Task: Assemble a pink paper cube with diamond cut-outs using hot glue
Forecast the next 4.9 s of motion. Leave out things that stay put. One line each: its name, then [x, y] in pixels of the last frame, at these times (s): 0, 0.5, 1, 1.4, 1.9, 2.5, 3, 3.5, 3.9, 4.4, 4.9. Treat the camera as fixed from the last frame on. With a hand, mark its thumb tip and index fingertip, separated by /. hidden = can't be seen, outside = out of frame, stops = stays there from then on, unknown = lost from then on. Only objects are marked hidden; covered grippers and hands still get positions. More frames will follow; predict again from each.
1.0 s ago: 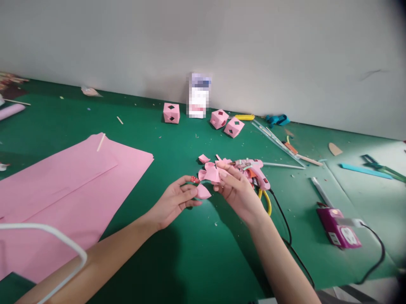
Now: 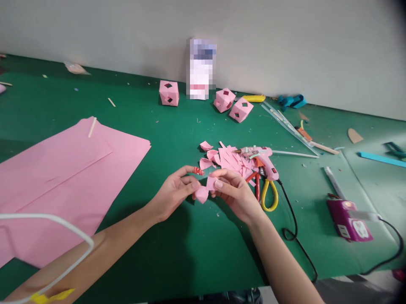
folded pink paper corner piece: [201, 194] [200, 195] [200, 194] [201, 192] [200, 192] [201, 194] [200, 194] [199, 193] [202, 195] [199, 191] [195, 188]
folded pink paper corner piece: [212, 183] [212, 184] [209, 187] [210, 187] [210, 186] [210, 191] [210, 192] [209, 188] [209, 189] [205, 185] [199, 182]
folded pink paper corner piece: [218, 158] [218, 158] [218, 158] [218, 158] [218, 158] [218, 158] [218, 158] [218, 158] [218, 158] [218, 161] [214, 182]
left hand: [202, 182]/[200, 175] [203, 182]/[200, 178] [201, 182]/[199, 177] [203, 193]/[200, 176] [204, 194]/[200, 178] [205, 198]/[201, 179] [205, 198]/[202, 179] [205, 196]/[202, 178] [206, 186]/[203, 175] [203, 187]/[200, 173] [196, 179]/[197, 169]
right hand: [214, 183]/[211, 176] [211, 187]/[212, 179] [209, 188]/[209, 181] [211, 187]/[211, 183] [208, 193]/[212, 186] [208, 189]/[210, 185] [212, 188]/[210, 184] [209, 187]/[208, 180] [212, 176]/[206, 173] [219, 166]/[217, 159] [218, 172]/[218, 182]

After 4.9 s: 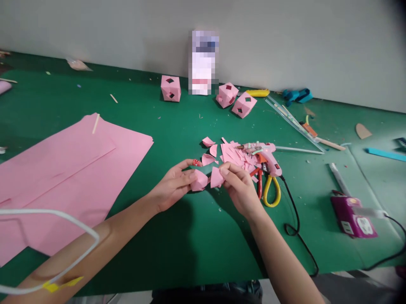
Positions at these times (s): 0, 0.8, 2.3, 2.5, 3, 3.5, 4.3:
folded pink paper corner piece: [197, 183] [194, 188] [197, 190] [196, 190] [198, 194] stops
folded pink paper corner piece: [216, 177] [212, 184] [211, 190] stops
left hand: [199, 174]/[199, 165] [194, 176]/[199, 166] [197, 188]/[200, 170] [198, 189]/[201, 171] [198, 188]/[203, 171] stops
right hand: [221, 168]/[221, 178] [215, 174]/[209, 180] [213, 180]/[209, 184] [213, 180]/[208, 183] [210, 185]/[207, 179] [209, 188]/[206, 182] [216, 184]/[206, 175]

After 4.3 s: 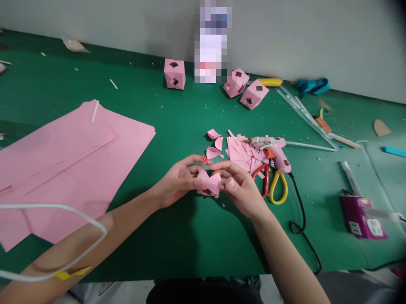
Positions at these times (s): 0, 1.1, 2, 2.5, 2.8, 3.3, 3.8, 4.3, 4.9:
folded pink paper corner piece: [202, 189] [207, 179] [201, 180] [200, 182] [202, 183] [204, 184] [206, 187] [206, 189] [206, 185]
folded pink paper corner piece: [203, 178] [204, 169] [205, 172] [204, 174] [205, 175] [207, 177] [207, 179] [208, 180] [204, 176]
folded pink paper corner piece: [215, 183] [221, 175] [221, 173] [221, 174] [221, 175] [224, 175] [225, 177] [223, 181] [220, 178]
left hand: [205, 182]/[207, 164] [204, 175]/[203, 156] [204, 179]/[201, 165] [202, 179]/[200, 167] [202, 180]/[201, 167] [204, 182]/[201, 169] [204, 183]/[202, 171] [204, 186]/[205, 172] [205, 187]/[206, 167]
right hand: [223, 180]/[212, 170] [219, 177]/[222, 167] [219, 181]/[224, 166] [220, 182]/[223, 166] [220, 184]/[223, 167] [222, 185]/[225, 167] [223, 187]/[225, 169] [220, 192]/[223, 175] [218, 188]/[221, 171]

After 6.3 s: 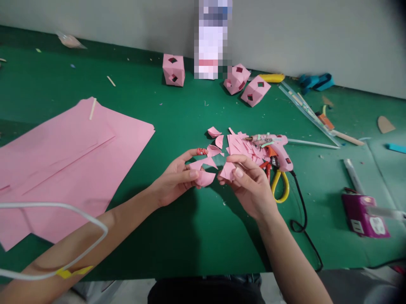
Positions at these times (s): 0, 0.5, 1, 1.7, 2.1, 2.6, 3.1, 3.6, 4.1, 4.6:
folded pink paper corner piece: [205, 179] [203, 181] [206, 181] [205, 181] [206, 181] [206, 180] [207, 174] [208, 170] [204, 173] [206, 176]
folded pink paper corner piece: [227, 171] [220, 175] [220, 175] [217, 175] [216, 175] [215, 173] [215, 163] stops
left hand: [201, 172]/[205, 154] [202, 172]/[206, 155] [204, 175]/[206, 157] [205, 175]/[205, 157] [206, 174]/[205, 157] [206, 174]/[205, 156] [203, 169]/[202, 153] [200, 159]/[202, 152] [209, 178]/[205, 153] [204, 163]/[202, 160]
right hand: [231, 170]/[227, 161] [220, 182]/[222, 165] [216, 182]/[220, 169] [215, 181]/[212, 165] [220, 178]/[214, 164] [218, 177]/[213, 165] [211, 180]/[224, 149] [217, 174]/[213, 163] [219, 175]/[220, 154] [217, 175]/[217, 159]

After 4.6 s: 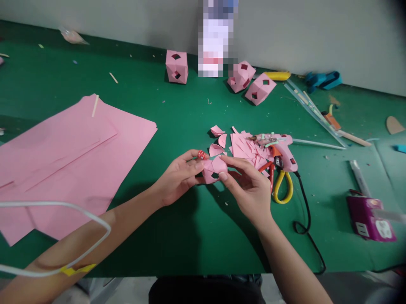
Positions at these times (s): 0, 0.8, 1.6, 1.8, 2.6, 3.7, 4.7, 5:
folded pink paper corner piece: [209, 176] [210, 178] [212, 178] [212, 179] [214, 179] [211, 184] [219, 185] [220, 185]
folded pink paper corner piece: [207, 165] [205, 170] [207, 172] [207, 172] [207, 176] [205, 175] [212, 184] [213, 184]
folded pink paper corner piece: [219, 165] [224, 162] [221, 164] [219, 165] [218, 168] [220, 175] stops
left hand: [207, 162]/[205, 159] [207, 173]/[203, 163] [211, 173]/[208, 164] [213, 171]/[209, 168] [216, 181]/[208, 161] [211, 177]/[211, 155] [221, 191]/[215, 163] [222, 192]/[216, 163]
right hand: [220, 174]/[221, 159] [225, 169]/[227, 154] [223, 173]/[223, 157] [221, 173]/[219, 158] [222, 171]/[216, 159] [222, 180]/[217, 167] [223, 174]/[218, 170] [220, 176]/[218, 171]

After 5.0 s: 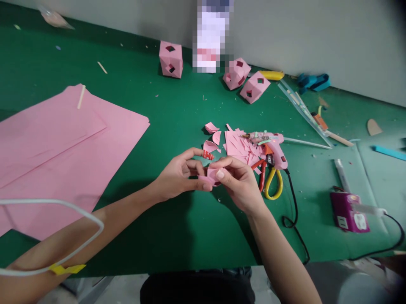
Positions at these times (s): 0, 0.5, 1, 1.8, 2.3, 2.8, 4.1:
folded pink paper corner piece: [213, 182] [207, 173] [203, 169] [203, 171] [201, 169] [202, 172] [198, 171]
folded pink paper corner piece: [206, 181] [203, 166] [201, 160] stops
folded pink paper corner piece: [214, 173] [215, 167] [212, 162] stops
left hand: [214, 188]/[209, 160] [202, 160]/[202, 146] [207, 162]/[203, 152] [206, 166]/[202, 155] [202, 156]/[198, 149] [204, 160]/[199, 156] [201, 159]/[201, 144]
right hand: [213, 173]/[211, 168] [218, 165]/[219, 162] [209, 167]/[211, 156] [211, 167]/[210, 154] [212, 168]/[207, 157] [213, 170]/[207, 158] [214, 170]/[214, 155]

